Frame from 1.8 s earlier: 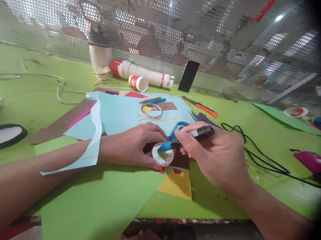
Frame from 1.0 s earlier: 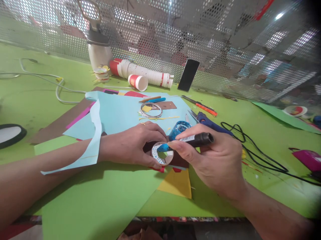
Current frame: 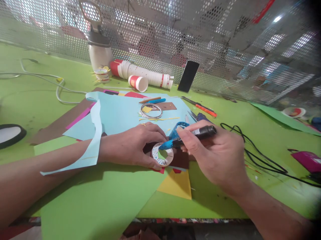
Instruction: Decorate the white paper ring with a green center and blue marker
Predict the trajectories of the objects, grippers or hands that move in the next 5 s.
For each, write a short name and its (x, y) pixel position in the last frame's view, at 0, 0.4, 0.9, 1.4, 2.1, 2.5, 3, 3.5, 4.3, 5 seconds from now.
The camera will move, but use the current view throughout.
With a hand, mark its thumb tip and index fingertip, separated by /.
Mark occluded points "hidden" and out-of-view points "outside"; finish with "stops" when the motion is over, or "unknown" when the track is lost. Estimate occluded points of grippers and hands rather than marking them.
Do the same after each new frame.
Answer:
black marker with blue tip: (187, 139) (187, 138) (186, 140) (187, 141) (235, 114) (228, 114) (202, 122) (194, 122) (226, 107) (205, 119)
left hand: (162, 171)/(167, 150) (163, 172)/(169, 150) (163, 171)/(170, 150) (163, 169)/(168, 151) (163, 172)/(168, 148) (160, 171)/(170, 144) (162, 169)/(170, 148) (161, 170)/(167, 148) (160, 169)/(172, 145) (162, 173)/(168, 146)
right hand: (179, 131)/(185, 144) (178, 132)/(184, 145) (172, 134)/(186, 150) (171, 132)/(196, 153) (255, 85)/(238, 122) (229, 94)/(220, 111) (188, 116)/(191, 125) (187, 120)/(190, 133) (237, 86)/(226, 104) (210, 108)/(200, 119)

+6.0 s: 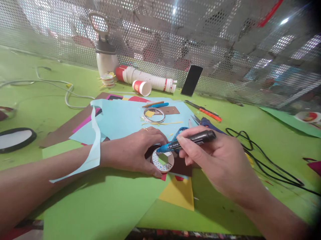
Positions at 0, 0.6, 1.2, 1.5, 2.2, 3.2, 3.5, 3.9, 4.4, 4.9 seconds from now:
right hand: (178, 140)/(179, 148) (177, 140)/(178, 147) (175, 142)/(177, 147) (174, 144)/(178, 150) (184, 137)/(186, 148) (177, 140)/(181, 150) stops

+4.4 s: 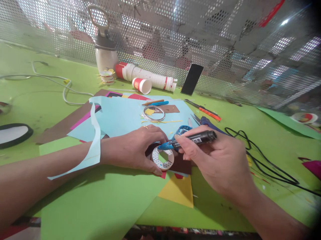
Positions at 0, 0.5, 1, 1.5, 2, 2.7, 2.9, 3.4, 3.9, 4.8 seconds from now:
black marker with blue tip: (187, 141) (185, 142) (186, 141) (186, 141) (213, 134) (194, 139) (191, 137) (187, 138) (187, 138) (186, 140)
right hand: (177, 138)/(182, 149) (176, 139)/(180, 148) (177, 139)/(179, 146) (176, 137)/(182, 147) (205, 122)/(203, 126) (193, 134)/(185, 137) (186, 133)/(184, 140) (182, 135)/(179, 142) (181, 135)/(179, 142) (178, 138)/(178, 147)

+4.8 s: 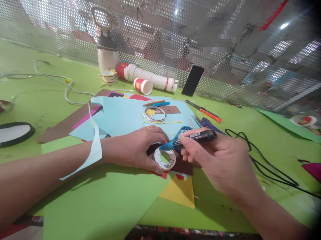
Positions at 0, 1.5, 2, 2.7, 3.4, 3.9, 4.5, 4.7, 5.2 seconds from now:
black marker with blue tip: (188, 141) (194, 141) (192, 139) (189, 140) (188, 142) (188, 143) (202, 141) (197, 142) (190, 144)
right hand: (180, 138)/(180, 147) (186, 136)/(185, 145) (183, 134)/(186, 148) (182, 136)/(183, 149) (181, 137)/(184, 150) (179, 139)/(185, 151) (194, 131)/(197, 153) (190, 134)/(189, 142) (182, 138)/(184, 152)

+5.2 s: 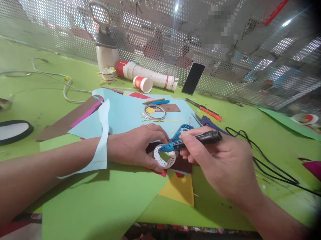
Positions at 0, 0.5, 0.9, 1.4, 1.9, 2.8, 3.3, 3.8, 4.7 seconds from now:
black marker with blue tip: (190, 142) (189, 142) (188, 143) (187, 146) (191, 142) (191, 141) (189, 142) (188, 141) (202, 137)
right hand: (181, 136)/(184, 150) (182, 137)/(182, 149) (179, 139)/(180, 149) (178, 141)/(180, 153) (184, 137)/(185, 149) (182, 135)/(184, 147) (179, 136)/(183, 149) (178, 134)/(187, 150) (194, 125)/(200, 151)

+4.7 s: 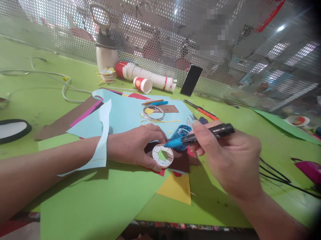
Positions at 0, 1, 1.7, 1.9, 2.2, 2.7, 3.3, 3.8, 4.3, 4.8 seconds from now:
black marker with blue tip: (198, 137) (188, 139) (186, 138) (187, 138) (187, 138) (189, 137) (188, 140) (233, 118) (201, 126) (224, 128)
right hand: (191, 126)/(197, 150) (180, 133)/(183, 147) (179, 130)/(187, 149) (179, 130)/(186, 148) (180, 129)/(186, 148) (183, 127)/(189, 147) (179, 134)/(186, 150) (234, 100)/(225, 115) (187, 123)/(188, 129) (231, 109)/(215, 123)

